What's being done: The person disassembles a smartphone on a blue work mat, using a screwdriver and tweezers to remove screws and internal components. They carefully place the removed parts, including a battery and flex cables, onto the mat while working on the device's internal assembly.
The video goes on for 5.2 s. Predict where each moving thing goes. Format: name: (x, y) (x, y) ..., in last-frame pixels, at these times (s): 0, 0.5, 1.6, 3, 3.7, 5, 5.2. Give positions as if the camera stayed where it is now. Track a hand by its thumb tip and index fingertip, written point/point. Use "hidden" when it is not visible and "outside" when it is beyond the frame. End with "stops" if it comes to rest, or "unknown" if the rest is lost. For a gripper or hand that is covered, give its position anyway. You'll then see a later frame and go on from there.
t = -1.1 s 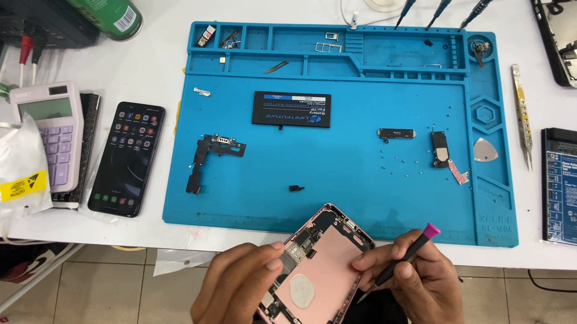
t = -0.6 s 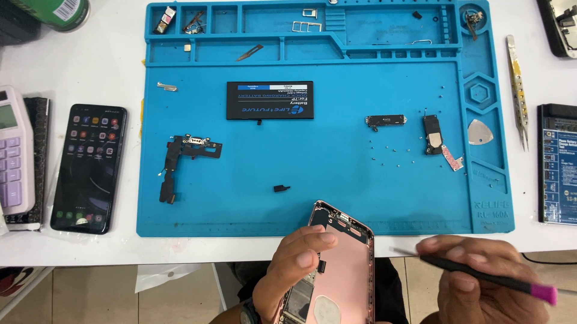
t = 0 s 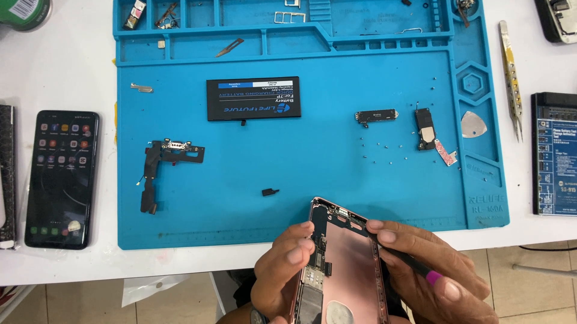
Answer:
black screwdriver with pink cap: (404, 257) (392, 253) (366, 244) (376, 223) (359, 246) (356, 231) (357, 230)
left hand: (282, 309)/(301, 253) (307, 290)/(295, 281) (277, 303)/(291, 273) (288, 286)/(301, 270) (290, 278)/(303, 271) (288, 273)/(304, 266) (289, 272)/(304, 267)
right hand: (424, 264)/(385, 241) (389, 261)/(389, 256) (371, 257)/(358, 247) (356, 232)/(393, 224) (364, 259)/(350, 261) (350, 241)/(363, 242) (361, 239)/(367, 238)

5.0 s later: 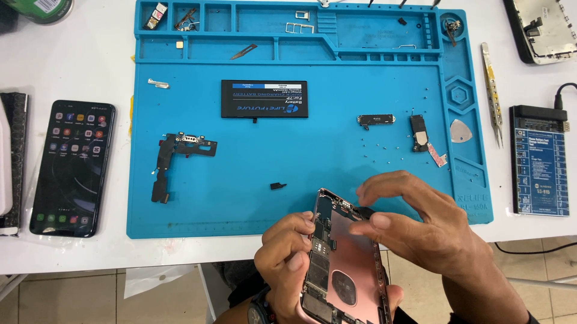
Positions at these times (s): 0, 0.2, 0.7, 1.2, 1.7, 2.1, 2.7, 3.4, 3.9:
rose gold opened phone housing: (345, 261) (345, 261) (344, 261) (327, 257) (315, 252) stops
black screwdriver with pink cap: (365, 212) (366, 211) (396, 206) (482, 191) (478, 214) (464, 216) (430, 217) (446, 239) (469, 225)
tiny silver screw: hidden hidden hidden (410, 182) (425, 176) (416, 177) (391, 176) (390, 173) (387, 172)
left hand: (300, 255)/(310, 254) (300, 254)/(310, 255) (300, 253)/(309, 253) (281, 266)/(289, 254) (265, 263)/(277, 251) (266, 264)/(277, 252) (266, 266)/(277, 252) (269, 264)/(282, 252) (267, 270)/(282, 256)
right hand: (356, 226)/(375, 216) (367, 223)/(379, 211) (382, 220)/(426, 193) (445, 192)/(462, 182) (446, 201)/(465, 207) (433, 203)/(451, 208) (402, 210)/(423, 214) (422, 221)/(437, 235) (411, 214)/(517, 181)

